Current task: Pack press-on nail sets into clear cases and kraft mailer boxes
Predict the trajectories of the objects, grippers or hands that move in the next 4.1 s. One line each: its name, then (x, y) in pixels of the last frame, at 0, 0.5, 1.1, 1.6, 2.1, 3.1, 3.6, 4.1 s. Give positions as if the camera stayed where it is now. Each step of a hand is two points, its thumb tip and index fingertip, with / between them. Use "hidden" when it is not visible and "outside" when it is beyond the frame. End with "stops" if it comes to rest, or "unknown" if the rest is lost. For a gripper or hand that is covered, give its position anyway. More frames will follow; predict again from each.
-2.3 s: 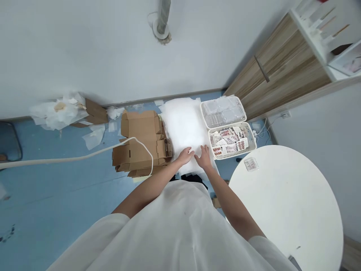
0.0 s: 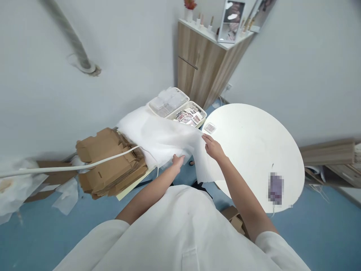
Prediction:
white foam wrap sheet: (179, 145) (225, 157) (237, 157) stops
right hand: (208, 146)/(201, 137) (248, 163)/(251, 157) (245, 172)/(248, 165) (234, 182)/(236, 175) (229, 185)/(232, 180) (230, 174)/(231, 169) (212, 144)/(215, 140) (210, 140)/(215, 136)

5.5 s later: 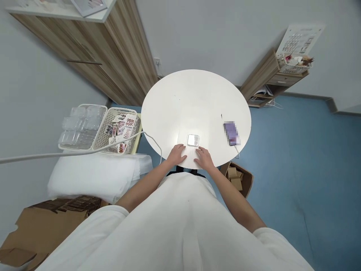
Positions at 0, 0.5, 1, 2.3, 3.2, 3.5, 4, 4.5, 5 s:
clear case of press-on nails: (193, 140) (193, 140) (193, 140) (189, 150) (189, 144) (189, 143) hidden hidden hidden
left hand: (186, 156)/(186, 147) (178, 155)/(182, 153) (180, 145)/(180, 147) (186, 155)/(187, 150) (178, 144)/(176, 146) (178, 142)/(176, 135) (185, 154)/(187, 146) (181, 144)/(179, 145) (177, 142)/(174, 135)
right hand: (195, 159)/(196, 150) (198, 154)/(197, 156) (205, 149)/(204, 151) (191, 156)/(192, 151) (199, 143)/(199, 145) (203, 144)/(206, 138) (192, 154)/(192, 148) (198, 146)/(198, 145) (204, 144)/(207, 139)

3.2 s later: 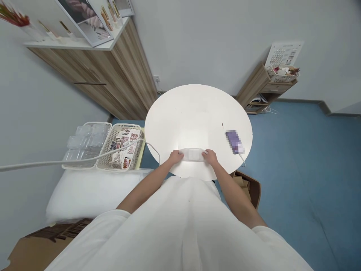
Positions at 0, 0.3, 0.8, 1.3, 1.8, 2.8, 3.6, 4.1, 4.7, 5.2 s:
white foam wrap sheet: (193, 142) (194, 142) (194, 144) (194, 145) (194, 144) (192, 146) (193, 147) (194, 148) (194, 149) (190, 147)
left hand: (182, 156)/(180, 158) (183, 153)/(180, 147) (190, 165)/(192, 157) (186, 155)/(184, 157) (181, 153)/(178, 147) (184, 156)/(181, 158) (180, 155)/(178, 157) (190, 161)/(192, 153) (190, 165)/(196, 158) (189, 167)/(194, 159)
right hand: (204, 153)/(204, 155) (207, 154)/(210, 147) (197, 165)/(197, 159) (203, 156)/(203, 155) (209, 154)/(211, 148) (201, 158)/(201, 158) (206, 158)/(207, 152) (207, 159)/(213, 153) (203, 157)/(204, 158) (197, 158)/(195, 154)

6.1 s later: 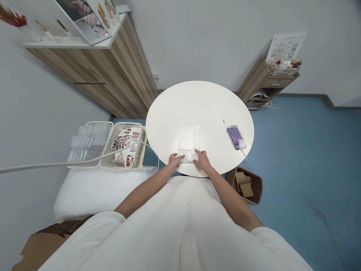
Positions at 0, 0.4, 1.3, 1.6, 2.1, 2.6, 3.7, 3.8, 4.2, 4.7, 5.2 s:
white foam wrap sheet: (189, 147) (189, 149) (192, 148) (193, 148) (193, 151) (194, 152) (195, 150) (195, 149) (196, 151) (195, 150) (177, 145)
right hand: (194, 161)/(196, 150) (194, 163)/(196, 152) (195, 158)/(195, 152) (196, 159)/(195, 152) (199, 166)/(196, 151) (198, 167)/(195, 165) (200, 154)/(204, 149) (202, 156)/(206, 150) (204, 161)/(207, 153) (200, 154)/(200, 148) (182, 150)/(184, 142)

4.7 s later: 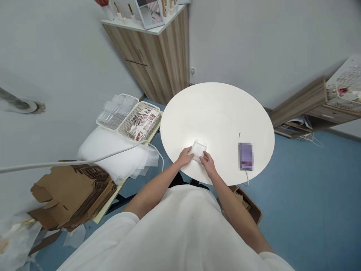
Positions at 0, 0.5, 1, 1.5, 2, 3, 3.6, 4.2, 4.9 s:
white foam wrap sheet: (198, 151) (184, 139) (171, 128) (170, 123) stops
kraft mailer box: (65, 194) (65, 194) (65, 194) (65, 194) (65, 194) (65, 194) (75, 188) (73, 189) (69, 189)
left hand: (194, 154)/(192, 147) (181, 145)/(180, 138) (168, 135)/(167, 128) (167, 132)/(165, 123) (163, 149)/(162, 144) (113, 180)/(109, 175) (90, 201)/(92, 198) (87, 200)/(93, 199) (86, 201)/(84, 196)
right hand: (201, 156)/(204, 151) (185, 146)/(191, 140) (169, 134)/(177, 129) (169, 130)/(177, 124) (172, 146)/(178, 139) (125, 176)/(126, 173) (98, 176)/(97, 171) (92, 179)/(89, 176) (87, 174)/(93, 176)

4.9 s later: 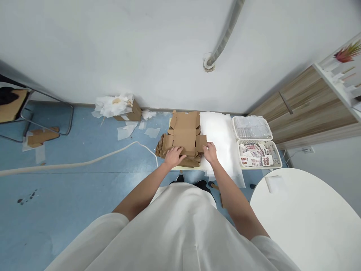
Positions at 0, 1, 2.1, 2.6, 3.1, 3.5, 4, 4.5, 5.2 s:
kraft mailer box: (184, 136) (199, 138) (303, 243) (285, 246) (301, 251) (297, 248) (291, 245) (291, 238) (285, 238)
left hand: (185, 156)/(184, 149) (201, 163)/(203, 159) (266, 210)/(274, 203) (265, 213)/(265, 205) (269, 235)/(279, 227) (261, 236)/(270, 240) (263, 229)/(264, 237) (267, 237)/(292, 236) (256, 224)/(275, 212)
right hand: (205, 146)/(203, 149) (215, 155)/(220, 145) outside outside outside outside (310, 270)/(299, 262) (306, 264)/(296, 257) (262, 245)/(285, 243)

